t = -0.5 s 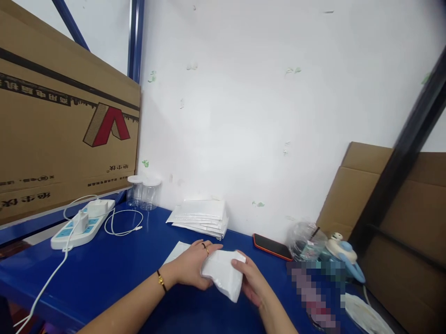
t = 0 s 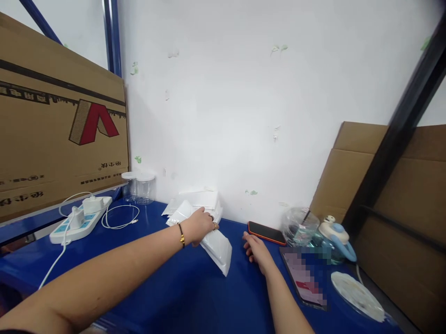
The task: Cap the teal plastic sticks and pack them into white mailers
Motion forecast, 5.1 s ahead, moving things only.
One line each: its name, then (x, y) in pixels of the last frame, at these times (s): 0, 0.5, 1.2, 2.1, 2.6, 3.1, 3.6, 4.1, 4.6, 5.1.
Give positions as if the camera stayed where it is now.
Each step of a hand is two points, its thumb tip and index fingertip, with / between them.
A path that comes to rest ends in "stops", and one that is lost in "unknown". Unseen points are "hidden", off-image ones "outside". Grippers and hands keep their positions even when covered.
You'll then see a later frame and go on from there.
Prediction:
white padded mailer: (202, 236) (200, 235) (196, 209) (152, 217) (155, 229) stops
left hand: (193, 245)/(216, 231) (188, 242)/(210, 229) (202, 213)/(210, 213) (145, 229)/(169, 212) (208, 270)/(219, 239) (226, 278)/(230, 247) (222, 251)/(223, 247) (220, 245)/(221, 245) (215, 240)/(217, 235) (218, 254)/(219, 255)
right hand: (244, 233)/(241, 240) (239, 238)/(234, 241) (230, 254)/(229, 245) (228, 271)/(224, 253) (254, 286)/(249, 241) (234, 283)/(238, 250) (232, 262)/(237, 235) (236, 244)/(239, 250) (245, 245)/(250, 251) (236, 254)/(238, 254)

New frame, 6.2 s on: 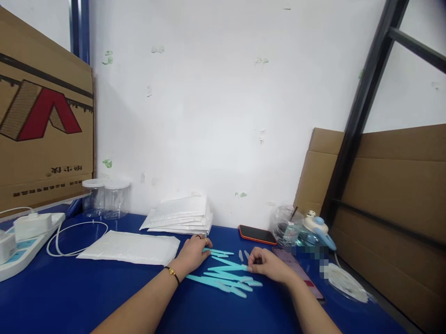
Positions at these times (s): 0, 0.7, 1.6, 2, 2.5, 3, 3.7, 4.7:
left hand: (210, 250)/(212, 247) (206, 243)/(206, 248) (221, 251)/(222, 253) (202, 250)/(203, 247) (220, 266)/(219, 268) (205, 248)/(203, 251) (218, 259)/(215, 264) (205, 256)/(207, 258)
right hand: (248, 269)/(252, 268) (251, 254)/(252, 256) (243, 256)/(245, 257) (252, 258)/(252, 258) (244, 271)/(247, 270) (251, 257)/(254, 257) (248, 267)/(250, 266) (252, 264)/(252, 265)

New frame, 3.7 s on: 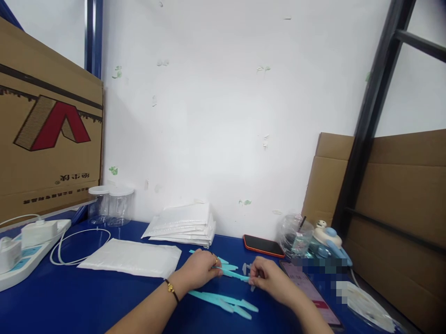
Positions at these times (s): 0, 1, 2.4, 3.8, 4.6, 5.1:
teal plastic stick: hidden hidden hidden (219, 260) (218, 260) (219, 314)
translucent plastic cap: hidden hidden hidden (249, 257) (244, 259) (240, 306)
left hand: (221, 273)/(217, 277) (207, 268)/(209, 270) (225, 308)/(223, 301) (223, 258)/(219, 269) (225, 264)/(225, 275) (224, 292)/(222, 288)
right hand: (253, 282)/(255, 281) (257, 279)/(257, 280) (246, 319)/(248, 310) (254, 257)/(250, 255) (250, 259)/(247, 260) (247, 298)/(248, 302)

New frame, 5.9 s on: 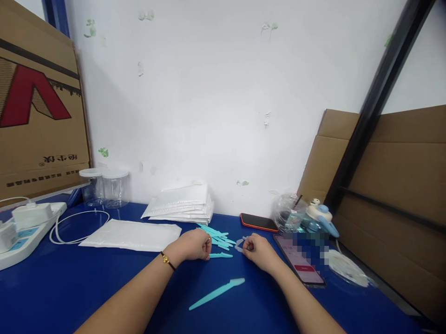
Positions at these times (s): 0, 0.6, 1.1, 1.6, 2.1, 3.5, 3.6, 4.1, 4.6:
teal plastic stick: (211, 255) (216, 256) (220, 267) stops
teal plastic stick: hidden hidden hidden (212, 246) (219, 254) (223, 261) stops
teal plastic stick: hidden hidden hidden hidden hidden (219, 247) (220, 248) (223, 253) (222, 256)
translucent plastic cap: (240, 249) (237, 257) (241, 267) stops
translucent plastic cap: hidden hidden hidden (255, 254) (241, 257) (242, 263) stops
translucent plastic cap: hidden hidden hidden hidden hidden (238, 250) (237, 250) (234, 255) (239, 260)
left hand: (206, 259)/(207, 258) (209, 260)/(211, 259) (211, 246)/(211, 241) (206, 246)/(205, 245) (213, 256)/(212, 256) (219, 245)/(215, 248) (219, 246)/(216, 249) (224, 252)/(222, 255) (210, 237)/(208, 242)
right hand: (247, 251)/(246, 251) (244, 258)/(241, 260) (258, 248)/(255, 250) (257, 257)/(256, 260) (244, 257)/(243, 261) (240, 249)/(239, 252) (239, 249)/(238, 253) (234, 254)/(233, 258) (261, 258)/(258, 256)

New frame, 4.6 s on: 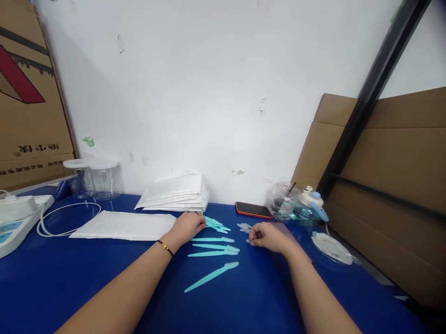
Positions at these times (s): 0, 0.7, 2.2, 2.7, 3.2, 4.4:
translucent plastic cap: (248, 240) (232, 241) (234, 246) stops
translucent plastic cap: hidden hidden hidden hidden (240, 230) (231, 235)
left hand: (204, 226)/(202, 230) (214, 236)/(213, 240) (213, 231)/(210, 236) (212, 231)/(209, 236) (214, 232)/(218, 231) (214, 229)/(211, 232)
right hand: (254, 243)/(251, 242) (237, 242)/(236, 243) (240, 238)/(239, 239) (242, 239)/(241, 240) (244, 233)/(240, 234) (240, 235)/(237, 239)

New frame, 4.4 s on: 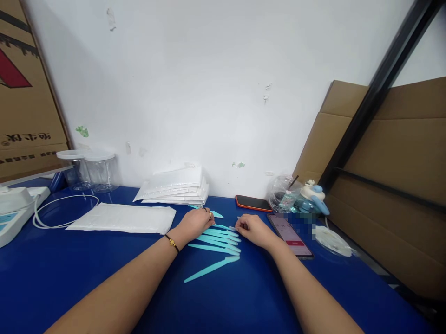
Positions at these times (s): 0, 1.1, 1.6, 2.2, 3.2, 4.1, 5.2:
teal plastic stick: (210, 213) (210, 213) (207, 211) (212, 223) (215, 226) stops
teal plastic stick: (207, 211) (207, 211) (207, 211) (207, 211) (207, 211) (211, 222) (212, 224)
translucent plastic cap: hidden (241, 218) (239, 221) (233, 224) (229, 228) stops
translucent plastic cap: hidden hidden hidden hidden (244, 213) (237, 220) (232, 225)
left hand: (215, 221)/(211, 225) (211, 218)/(212, 217) (207, 217)/(210, 211) (210, 219)/(209, 225) (217, 223)/(217, 227) (208, 221)/(208, 223) (211, 222)/(211, 224)
right hand: (240, 228)/(238, 232) (246, 220)/(242, 222) (245, 223)/(243, 224) (241, 226)/(236, 226) (235, 227)/(231, 228) (242, 222)/(239, 225) (236, 225)/(234, 228)

